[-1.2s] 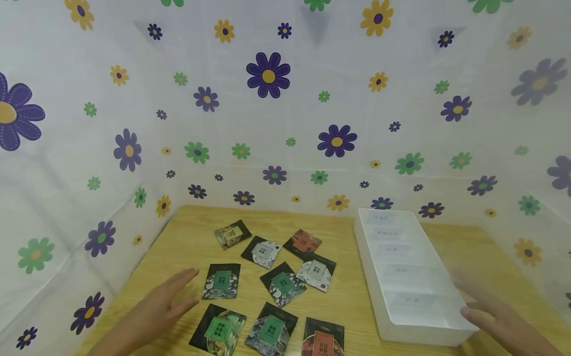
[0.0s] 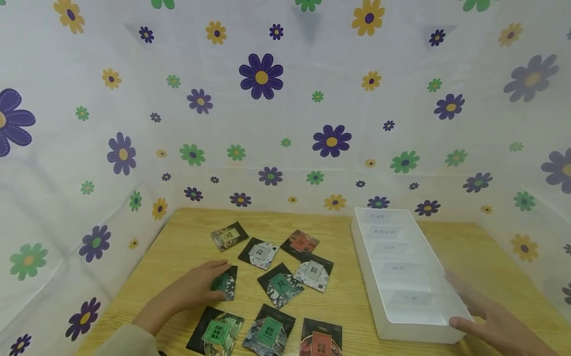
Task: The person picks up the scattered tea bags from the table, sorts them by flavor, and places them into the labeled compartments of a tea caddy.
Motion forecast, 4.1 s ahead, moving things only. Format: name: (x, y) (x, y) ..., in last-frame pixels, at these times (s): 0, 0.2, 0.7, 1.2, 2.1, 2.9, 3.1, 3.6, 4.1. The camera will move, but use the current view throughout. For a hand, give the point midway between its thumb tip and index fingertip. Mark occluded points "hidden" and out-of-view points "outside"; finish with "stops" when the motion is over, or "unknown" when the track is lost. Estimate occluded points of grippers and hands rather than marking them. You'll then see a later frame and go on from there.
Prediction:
dark green tea bag: (225, 283) (227, 283) (221, 285) (209, 286) (215, 261) (249, 239) (262, 239) (295, 240) (319, 236)
left hand: (233, 278) (235, 279) (234, 276) (223, 267) (218, 244) (245, 229) (258, 223) (291, 223) (313, 218)

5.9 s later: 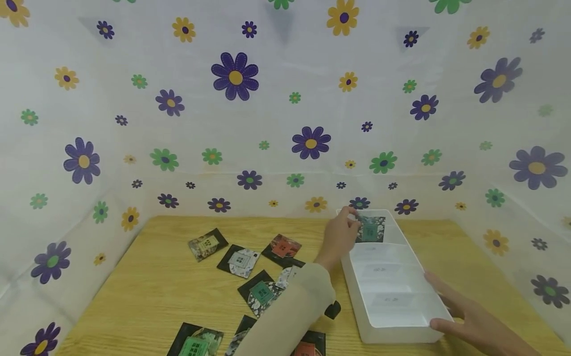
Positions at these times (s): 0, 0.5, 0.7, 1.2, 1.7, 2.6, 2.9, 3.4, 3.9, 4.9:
dark green tea bag: (260, 293) (260, 293) (260, 293) (260, 293) (260, 293) (260, 293) (265, 299) (259, 301) (252, 301) (232, 292)
left hand: (358, 216) (360, 229) (356, 228) (346, 221) (303, 214) (264, 265) (269, 277) (266, 285) (254, 289) (247, 269)

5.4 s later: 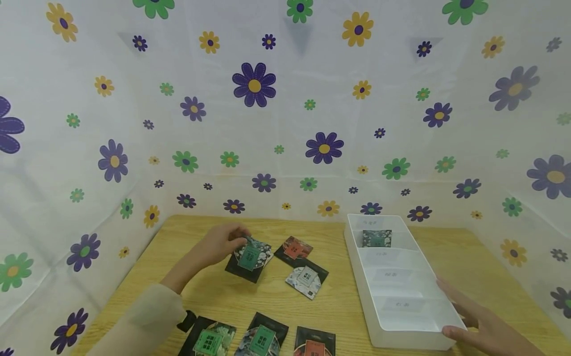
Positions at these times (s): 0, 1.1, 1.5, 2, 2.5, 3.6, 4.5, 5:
dark green tea bag: (250, 259) (331, 225) (355, 220) (364, 224) (371, 236) stops
left hand: (251, 238) (318, 209) (341, 208) (351, 212) (361, 226) (348, 225) (273, 228) (258, 245)

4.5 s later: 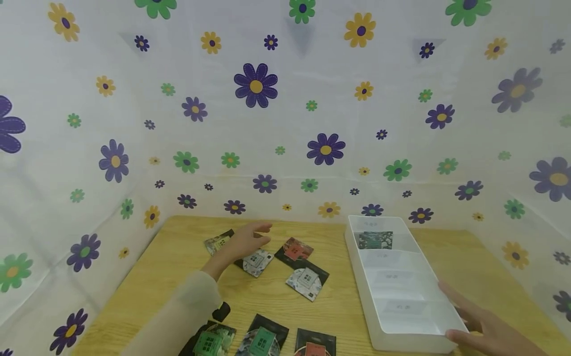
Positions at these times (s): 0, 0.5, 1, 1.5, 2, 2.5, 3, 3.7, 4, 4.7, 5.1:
white and black tea bag: (256, 262) (256, 262) (258, 262) (258, 264) (258, 269) (256, 270) (251, 275) (277, 261) (308, 260) (360, 241) (375, 243)
left hand: (274, 229) (259, 246) (258, 256) (261, 258) (258, 264) (265, 255) (261, 256) (275, 239) (302, 239) (345, 225) (360, 226)

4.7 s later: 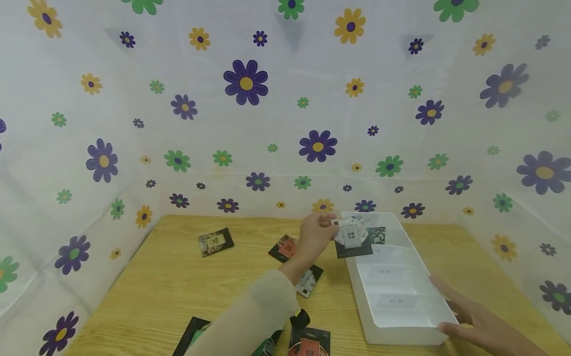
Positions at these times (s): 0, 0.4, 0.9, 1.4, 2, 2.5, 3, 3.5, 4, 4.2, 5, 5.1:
white and black tea bag: (352, 237) (367, 239) (380, 246) (385, 255) (374, 256) stops
white and black tea bag: (309, 282) (309, 282) (309, 282) (309, 282) (309, 282) (309, 282) (309, 282) (298, 283) (297, 283) (294, 286) (288, 284) (288, 285)
left hand: (338, 222) (352, 223) (367, 229) (378, 245) (365, 240) (325, 232) (303, 255) (292, 270) (289, 273) (285, 270) (282, 275) (281, 276)

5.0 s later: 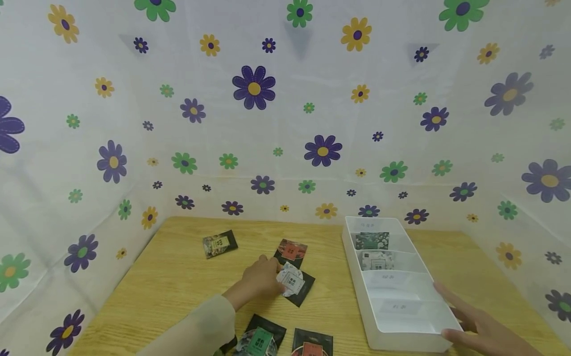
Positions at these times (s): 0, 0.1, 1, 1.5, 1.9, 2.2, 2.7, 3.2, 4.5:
white and black tea bag: (295, 284) (296, 285) (295, 272) (310, 258) (333, 248) (349, 239) (364, 236) (375, 246) (379, 260)
left hand: (285, 278) (285, 279) (287, 258) (300, 240) (321, 231) (335, 222) (350, 220) (363, 228) (368, 248)

